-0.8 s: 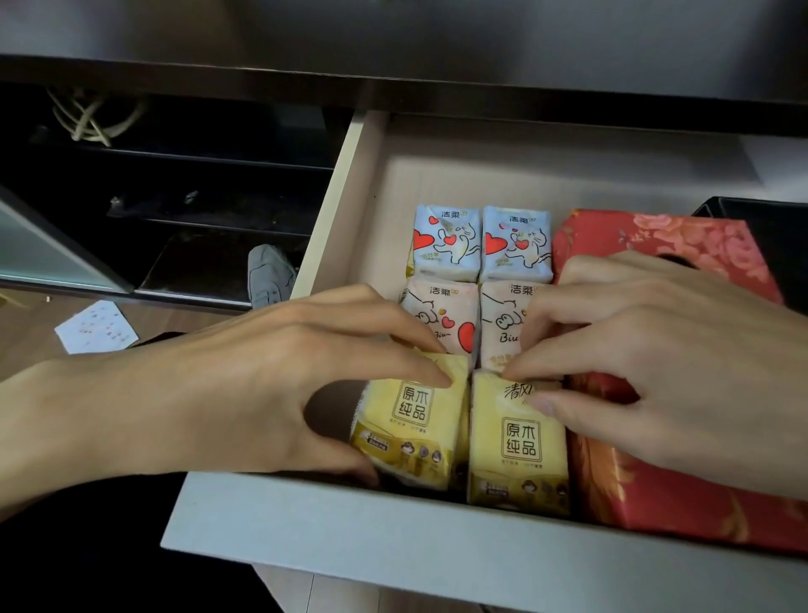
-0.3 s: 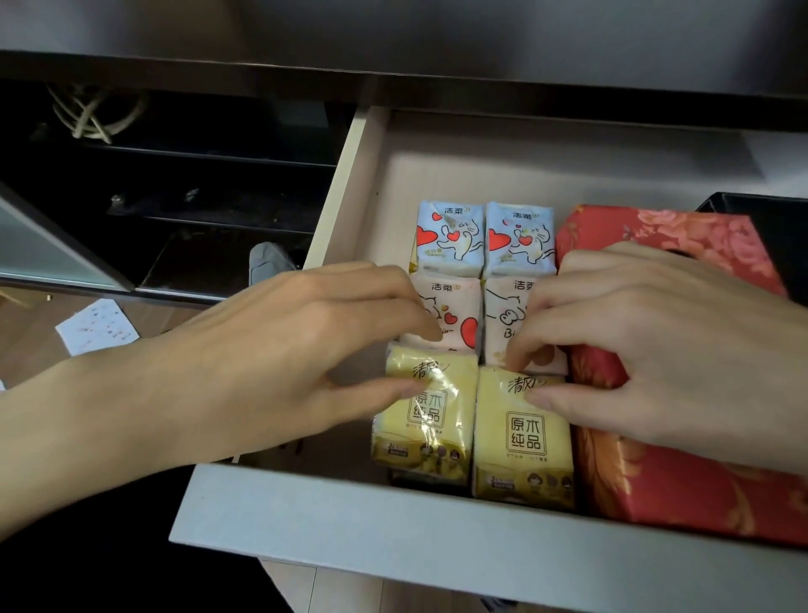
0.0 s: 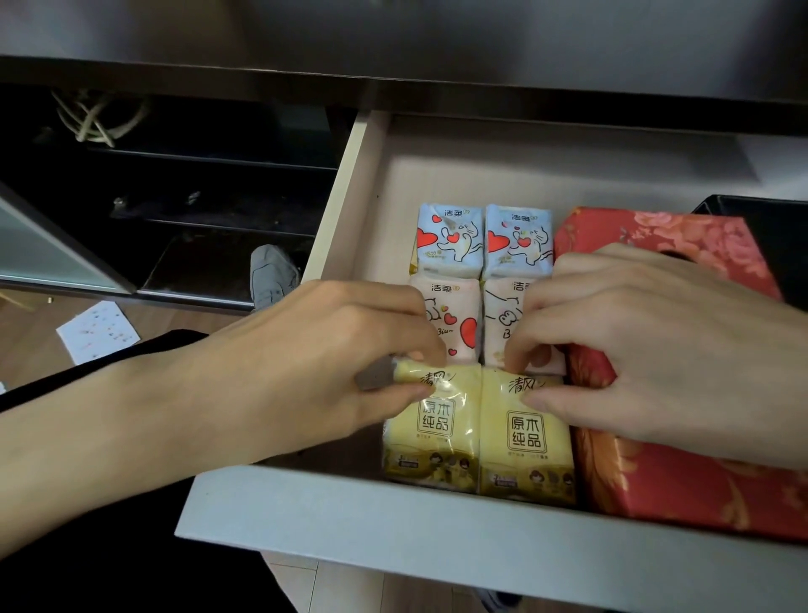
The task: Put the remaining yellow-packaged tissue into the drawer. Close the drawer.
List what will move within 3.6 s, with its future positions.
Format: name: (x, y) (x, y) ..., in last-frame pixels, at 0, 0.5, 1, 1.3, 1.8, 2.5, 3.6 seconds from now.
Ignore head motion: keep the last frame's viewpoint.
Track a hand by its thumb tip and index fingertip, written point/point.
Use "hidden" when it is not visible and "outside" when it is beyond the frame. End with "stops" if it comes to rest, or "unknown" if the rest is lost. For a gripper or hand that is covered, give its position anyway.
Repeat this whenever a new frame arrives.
yellow tissue pack: hidden outside outside outside (462, 2) (538, 198) (640, 253)
left hand: (429, 390)/(438, 367) (397, 209)/(400, 222) outside/(367, 7) (433, 113)/(445, 109) (443, 238)/(455, 204) (444, 243)/(454, 214) outside/(509, 522)

